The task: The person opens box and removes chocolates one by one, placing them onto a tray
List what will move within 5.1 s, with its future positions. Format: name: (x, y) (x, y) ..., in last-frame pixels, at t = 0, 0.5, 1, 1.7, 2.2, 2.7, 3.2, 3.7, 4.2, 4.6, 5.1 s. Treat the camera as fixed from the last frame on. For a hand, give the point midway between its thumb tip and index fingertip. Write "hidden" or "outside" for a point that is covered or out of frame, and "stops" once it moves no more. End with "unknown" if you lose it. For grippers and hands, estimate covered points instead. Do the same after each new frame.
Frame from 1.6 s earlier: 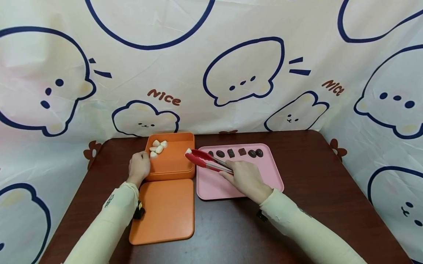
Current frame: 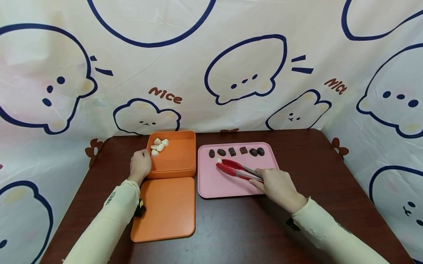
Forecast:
red-tipped metal tongs: (241, 170) (241, 170) (238, 170) (235, 171) (233, 171) (235, 171) (233, 171) (238, 168) (238, 167) (237, 165) (234, 160)
right hand: (250, 182) (251, 181) (247, 180) (245, 181) (243, 180) (244, 179) (242, 183) (246, 180) (246, 179) (246, 177) (242, 172)

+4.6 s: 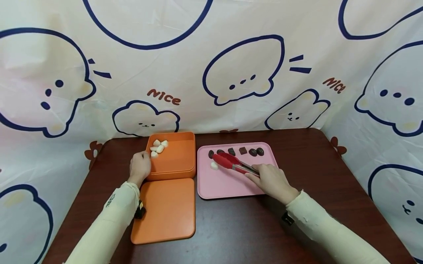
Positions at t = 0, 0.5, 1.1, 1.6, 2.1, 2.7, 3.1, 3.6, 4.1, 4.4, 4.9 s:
red-tipped metal tongs: (237, 165) (233, 160) (223, 155) (213, 153) (202, 153) (190, 153) (185, 153) (179, 153) (176, 154) (175, 153) (172, 153)
right hand: (245, 177) (241, 173) (230, 164) (220, 161) (210, 164) (199, 164) (194, 162) (188, 162) (183, 162) (181, 162) (178, 160)

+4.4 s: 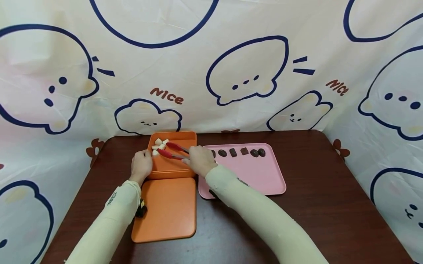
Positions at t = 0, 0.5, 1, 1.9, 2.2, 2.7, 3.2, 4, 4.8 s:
red-tipped metal tongs: (176, 153) (174, 152) (174, 152) (179, 151) (183, 154) (190, 156) (200, 159) (220, 161) (239, 165)
white chocolate piece: (162, 147) (162, 147) (162, 146) (164, 144) (165, 146) (171, 148) (180, 149) (199, 150) (218, 155)
right hand: (183, 161) (180, 159) (181, 159) (188, 161) (192, 163) (199, 165) (209, 167) (229, 170) (249, 175)

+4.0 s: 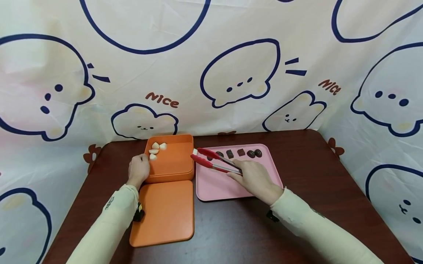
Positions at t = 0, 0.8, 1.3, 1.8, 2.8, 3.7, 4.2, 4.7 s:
red-tipped metal tongs: (216, 162) (235, 166) (244, 169) (244, 169) (239, 169) (226, 163) (215, 161) (207, 158)
white chocolate piece: (195, 152) (214, 157) (224, 162) (225, 164) (220, 165) stops
right hand: (225, 171) (245, 175) (255, 178) (254, 177) (250, 177) (237, 173) (224, 171) (217, 169)

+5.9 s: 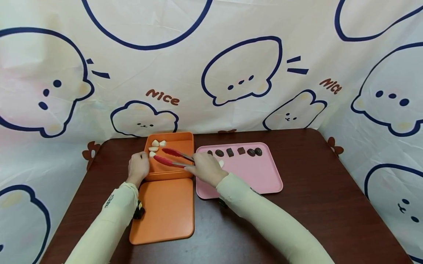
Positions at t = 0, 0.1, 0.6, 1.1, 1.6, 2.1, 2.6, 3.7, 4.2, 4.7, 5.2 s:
red-tipped metal tongs: (176, 158) (175, 158) (171, 162) (167, 160) (165, 160) (166, 160) (168, 158) (173, 158) (184, 160) (192, 162) (200, 164)
white chocolate piece: (152, 154) (152, 154) (152, 154) (152, 154) (152, 154) (153, 153) (153, 152) (156, 150) (164, 151) (171, 153) (178, 154)
right hand: (185, 168) (184, 167) (179, 169) (175, 167) (173, 167) (173, 166) (176, 166) (184, 168) (194, 168) (202, 169) (211, 173)

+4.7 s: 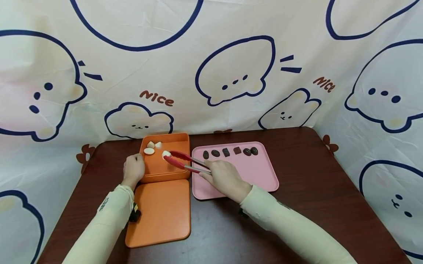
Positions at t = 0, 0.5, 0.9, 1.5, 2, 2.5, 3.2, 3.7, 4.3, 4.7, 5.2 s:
red-tipped metal tongs: (188, 163) (195, 165) (204, 165) (221, 167) (232, 170) (243, 171) (249, 174) (247, 175) (247, 173) (238, 169) (228, 166)
white chocolate piece: (166, 154) (173, 155) (181, 154) (198, 155) (210, 158) (221, 159) (227, 162) stops
right hand: (197, 170) (206, 173) (215, 174) (231, 176) (243, 181) (254, 183) (259, 185) (258, 186) (258, 184) (248, 181) (237, 176)

